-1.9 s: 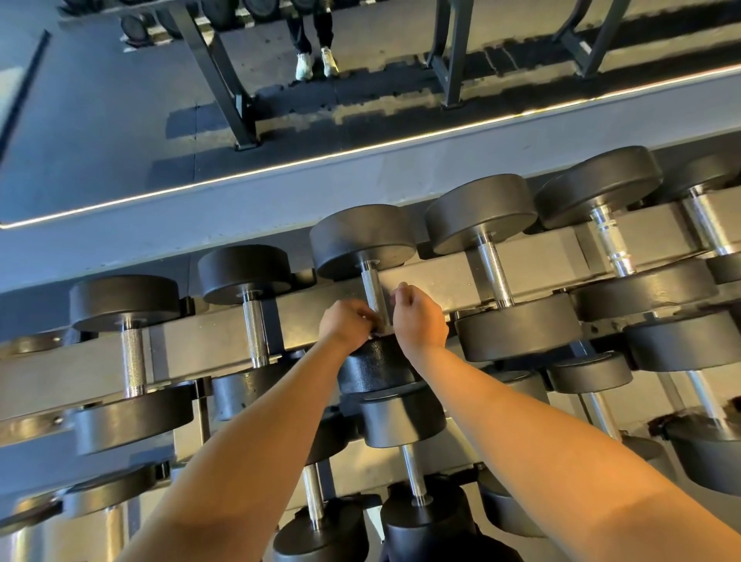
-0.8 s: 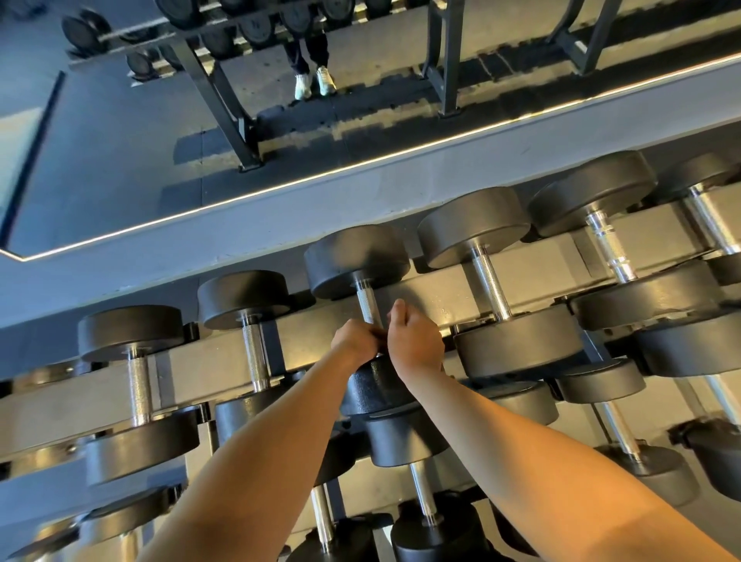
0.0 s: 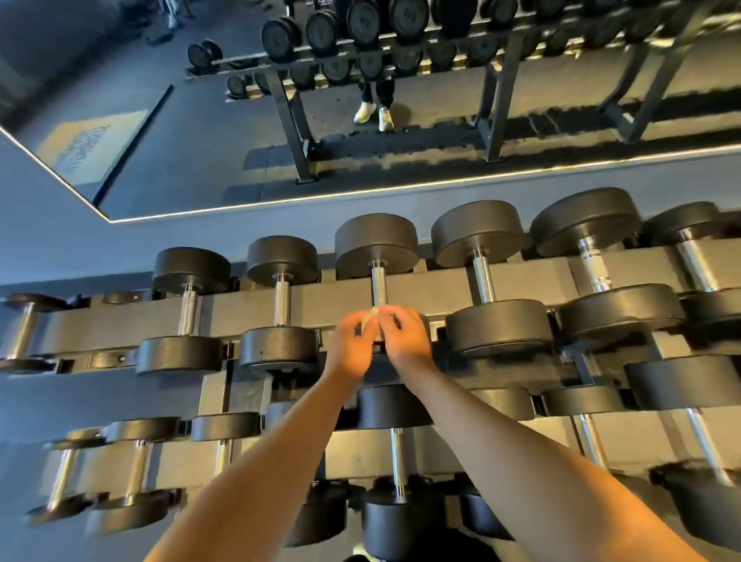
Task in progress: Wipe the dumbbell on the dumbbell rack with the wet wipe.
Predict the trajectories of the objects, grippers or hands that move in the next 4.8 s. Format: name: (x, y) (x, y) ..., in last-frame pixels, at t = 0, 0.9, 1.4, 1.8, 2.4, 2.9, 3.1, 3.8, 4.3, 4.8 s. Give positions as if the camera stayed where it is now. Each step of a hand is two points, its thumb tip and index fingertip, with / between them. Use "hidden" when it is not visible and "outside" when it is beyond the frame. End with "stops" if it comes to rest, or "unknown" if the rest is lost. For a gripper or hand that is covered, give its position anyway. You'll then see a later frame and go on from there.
crumpled white wet wipe: (370, 319) (380, 498) (388, 408) (376, 333) (429, 323) (399, 327) (428, 337) (372, 340) (338, 330) (363, 404)
left hand: (375, 321)/(383, 329) (374, 493)/(381, 493) (380, 429)/(383, 409) (352, 363)/(362, 355) (390, 338)/(386, 310) (390, 340)/(388, 309) (383, 344)/(379, 308) (363, 348)/(360, 318) (335, 338)/(345, 336) (359, 408)/(365, 414)
right hand: (384, 312)/(375, 312) (390, 496)/(385, 476) (398, 405)/(388, 396) (372, 346)/(377, 333) (432, 327)/(430, 322) (400, 336)/(404, 323) (429, 346)/(439, 329) (374, 352)/(372, 327) (358, 361)/(349, 366) (381, 427)/(371, 427)

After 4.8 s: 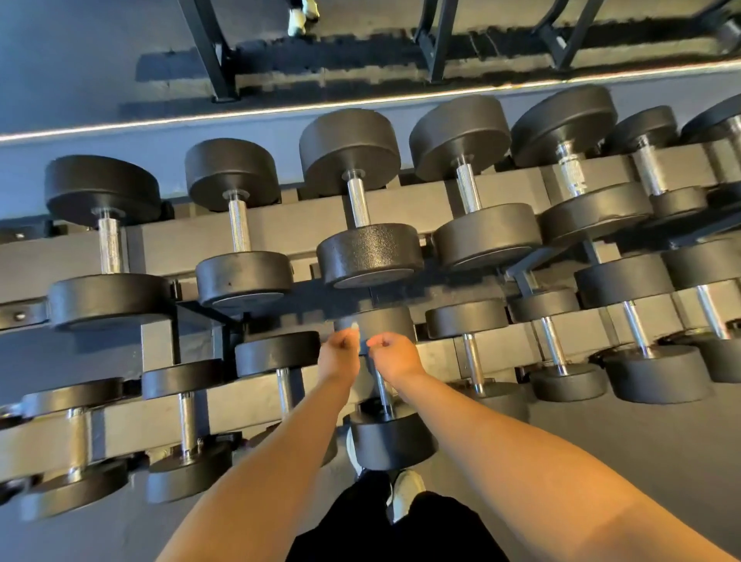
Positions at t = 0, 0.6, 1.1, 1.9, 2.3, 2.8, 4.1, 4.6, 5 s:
crumpled white wet wipe: (353, 329) (372, 363) (379, 373) (380, 383) (383, 396) (394, 384) (375, 364) (376, 363) (389, 380)
left hand: (350, 334)/(355, 339) (375, 370)/(373, 377) (382, 369)/(381, 377) (386, 386)/(382, 390) (378, 403)/(381, 405) (381, 383)/(389, 382) (365, 380)/(374, 372) stops
right hand: (377, 349)/(366, 351) (396, 385)/(388, 389) (397, 389)/(389, 392) (404, 391)/(393, 393) (403, 391)/(392, 394) (399, 384)/(393, 374) (376, 352)/(382, 367) (384, 352)/(382, 366) (389, 394)/(390, 390)

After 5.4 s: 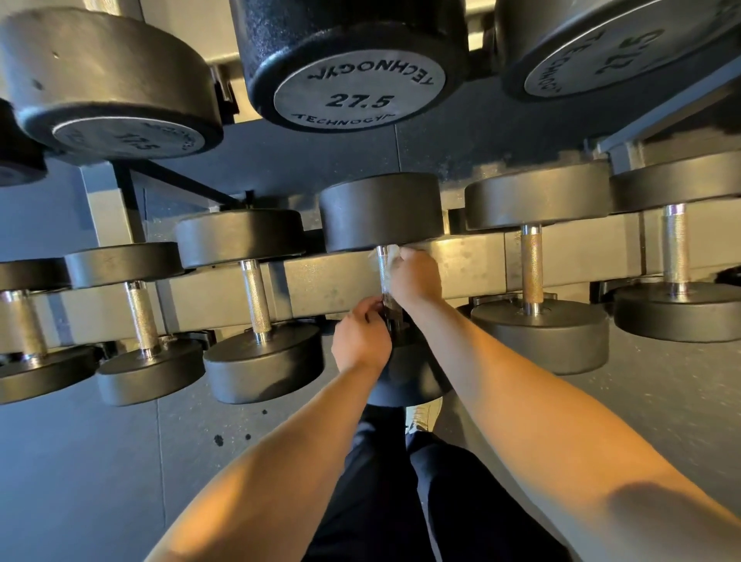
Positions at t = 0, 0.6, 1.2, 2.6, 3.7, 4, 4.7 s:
crumpled white wet wipe: (391, 261) (377, 266) (379, 299) (394, 301) (378, 313) (333, 350) (63, 379)
left hand: (367, 309)/(382, 295) (364, 306)/(380, 295) (361, 310)/(366, 288) (361, 310)/(365, 286) (360, 329)/(374, 321) (305, 337)/(321, 325) (43, 381)/(35, 353)
right hand: (400, 256)/(391, 271) (400, 274)/(387, 261) (393, 281)/(382, 294) (397, 304)/(404, 297) (393, 333)/(375, 321) (335, 345)/(312, 326) (84, 389)/(89, 324)

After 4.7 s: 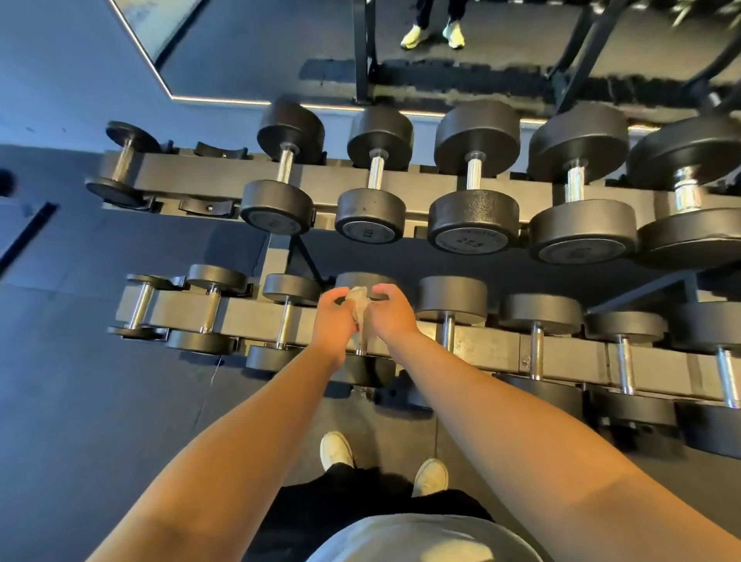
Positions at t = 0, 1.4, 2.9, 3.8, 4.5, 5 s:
crumpled white wet wipe: (359, 304) (361, 177) (374, 182) hidden (383, 162) (382, 162)
left hand: (353, 302)/(353, 292) (349, 170)/(358, 172) (371, 175)/(379, 177) (374, 188)/(375, 199) (382, 180)/(384, 149) (371, 172)/(374, 156)
right hand: (373, 306)/(373, 288) (380, 172)/(370, 174) (386, 180)/(385, 173) (392, 178)/(387, 172) (382, 166)/(385, 156) (387, 156)/(389, 154)

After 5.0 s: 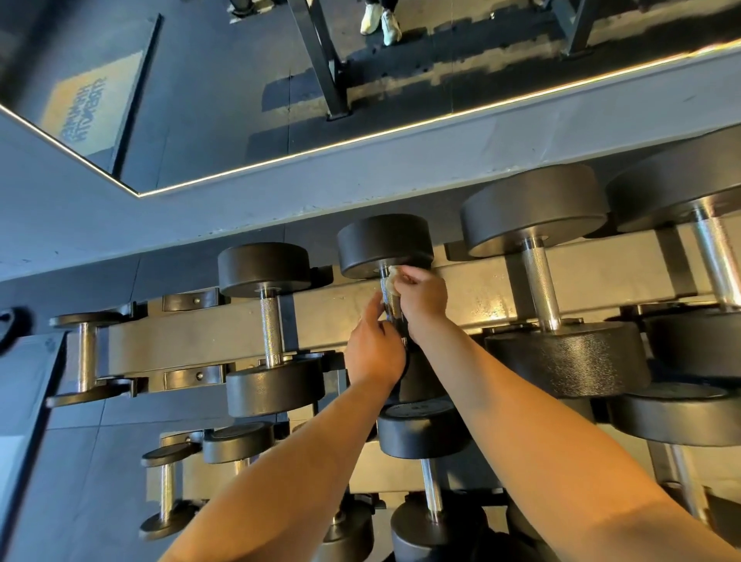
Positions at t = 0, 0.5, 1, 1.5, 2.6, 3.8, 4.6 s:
crumpled white wet wipe: (394, 282) (390, 273) (397, 291) (401, 305) (373, 313) (382, 331) (393, 342)
left hand: (385, 318)/(382, 288) (380, 318)/(380, 289) (381, 319)/(381, 291) (381, 318)/(380, 289) (362, 315)/(367, 305) (376, 321)/(380, 320) (387, 306)/(403, 298)
right hand: (399, 273)/(400, 263) (383, 266)/(391, 279) (387, 291)/(396, 301) (388, 305)/(401, 319) (380, 335)/(380, 316) (406, 320)/(395, 322) (406, 319)/(396, 321)

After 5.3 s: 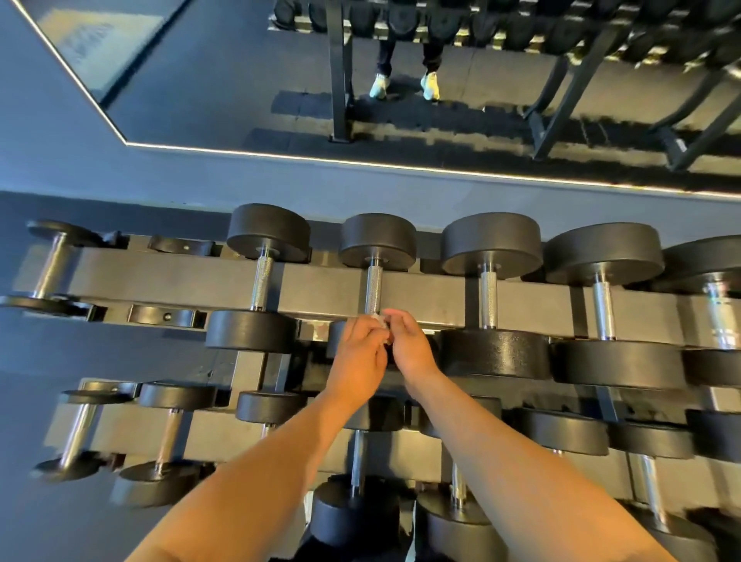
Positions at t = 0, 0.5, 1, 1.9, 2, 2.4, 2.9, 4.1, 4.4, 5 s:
crumpled white wet wipe: (381, 321) (352, 324) (365, 327) (387, 333) (368, 327) (379, 344) hidden (255, 254) (264, 262) (265, 264)
left hand: (380, 345)/(390, 332) (379, 360)/(367, 322) (345, 351)/(324, 335) (378, 356)/(377, 317) (366, 346)/(355, 315) (382, 384)/(391, 343) (344, 366)/(343, 336) (249, 249)/(256, 253) (256, 266)/(265, 270) (251, 259)/(255, 262)
right hand: (395, 316)/(381, 313) (400, 327)/(387, 318) (397, 338)/(388, 326) (415, 334)/(398, 332) (413, 335)/(397, 329) (408, 335)/(393, 333) (337, 333)/(323, 330) (263, 275)/(260, 267) (271, 282)/(263, 275) (273, 279)/(270, 270)

